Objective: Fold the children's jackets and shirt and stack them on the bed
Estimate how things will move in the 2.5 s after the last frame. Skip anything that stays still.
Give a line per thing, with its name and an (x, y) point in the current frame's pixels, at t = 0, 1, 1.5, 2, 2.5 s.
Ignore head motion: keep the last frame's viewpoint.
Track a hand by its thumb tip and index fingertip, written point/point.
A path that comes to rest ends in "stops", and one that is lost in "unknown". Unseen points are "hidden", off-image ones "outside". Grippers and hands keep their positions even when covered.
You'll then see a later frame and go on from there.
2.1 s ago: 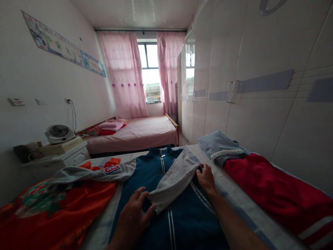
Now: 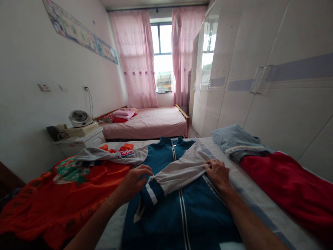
teal jacket with gray sleeves: (180, 189) (176, 176) (177, 182) (179, 185) (176, 186)
left hand: (144, 179)/(155, 178) (172, 191)/(175, 178) (172, 190)/(175, 180) (97, 157)/(93, 149) (111, 142)/(113, 147)
right hand: (209, 164)/(207, 164) (202, 168)/(202, 162) stops

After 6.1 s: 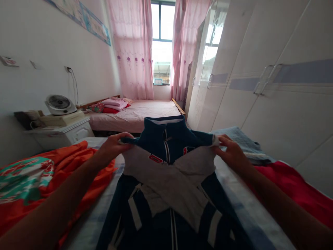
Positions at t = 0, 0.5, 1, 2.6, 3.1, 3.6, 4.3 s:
teal jacket with gray sleeves: (171, 191) (173, 243) (174, 230) outside (191, 246) (223, 234) (222, 229)
left hand: (135, 147)/(134, 144) (95, 243)/(102, 234) (142, 188)/(144, 175) (115, 247)/(131, 212) (178, 234)/(176, 187) (257, 248)/(256, 220) outside
right hand: (213, 147)/(208, 144) (255, 233)/(248, 230) (215, 172)/(214, 168) (176, 198)/(170, 176) (182, 231)/(176, 204) (262, 220)/(239, 200) (250, 229)/(231, 212)

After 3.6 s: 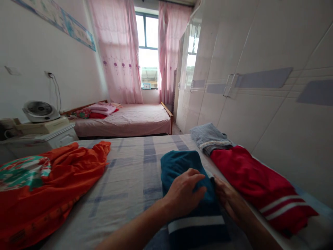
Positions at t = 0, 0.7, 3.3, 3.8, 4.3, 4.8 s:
orange hooded jacket: (47, 187) (47, 187) (47, 187) (47, 187) (47, 187) (53, 184)
left hand: (204, 188)/(207, 175) (186, 215)/(195, 198) unknown
right hand: (213, 177)/(205, 171) (204, 182)/(197, 178) unknown

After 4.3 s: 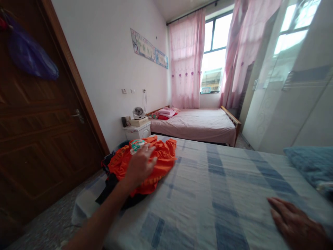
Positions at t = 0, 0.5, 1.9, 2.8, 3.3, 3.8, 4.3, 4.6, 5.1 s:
orange hooded jacket: (146, 161) (145, 161) (233, 178) (201, 192) (228, 211) (224, 199) (210, 189) (214, 190) (216, 183)
left hand: (158, 159)/(157, 153) (133, 142)/(133, 142) (197, 113)/(201, 120) (207, 169)/(208, 173) (186, 159)/(184, 155) (201, 164)/(200, 167) (183, 153)/(183, 145) (176, 215)/(186, 188) (171, 183)/(180, 173)

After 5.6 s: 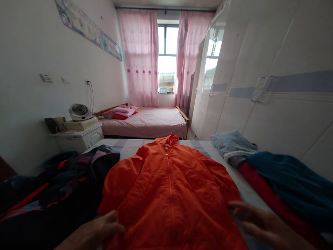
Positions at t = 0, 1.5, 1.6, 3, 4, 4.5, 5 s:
orange hooded jacket: (171, 193) (170, 193) (170, 194) hidden (171, 186) stops
left hand: (111, 245)/(124, 228) (130, 198)/(125, 183) (131, 197)/(126, 182) unknown
right hand: (245, 222)/(234, 207) (215, 196)/(212, 198) (214, 196)/(210, 198) (158, 193)/(155, 181) (160, 217)/(156, 210) unknown

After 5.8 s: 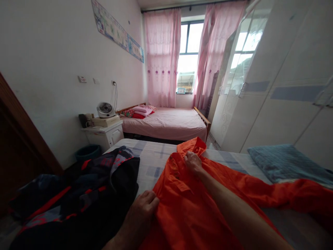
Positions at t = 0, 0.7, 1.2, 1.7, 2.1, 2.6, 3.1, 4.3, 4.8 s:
orange hooded jacket: (198, 201) (202, 203) (201, 204) (204, 210) (201, 210) (205, 213) (200, 214) (201, 200) (198, 199)
left hand: (155, 206)/(159, 210) (154, 212)/(168, 203) (152, 223)/(171, 204) (177, 208)/(181, 201) (207, 246)/(211, 218) (205, 238)/(209, 215) (185, 212)/(183, 192) unknown
right hand: (184, 156)/(184, 159) (169, 166)/(167, 160) (175, 176)/(172, 167) (282, 198)/(277, 192) (293, 198)/(284, 187) (271, 182)/(263, 167) outside/(232, 226) (239, 215)/(229, 208) (253, 214)/(243, 209)

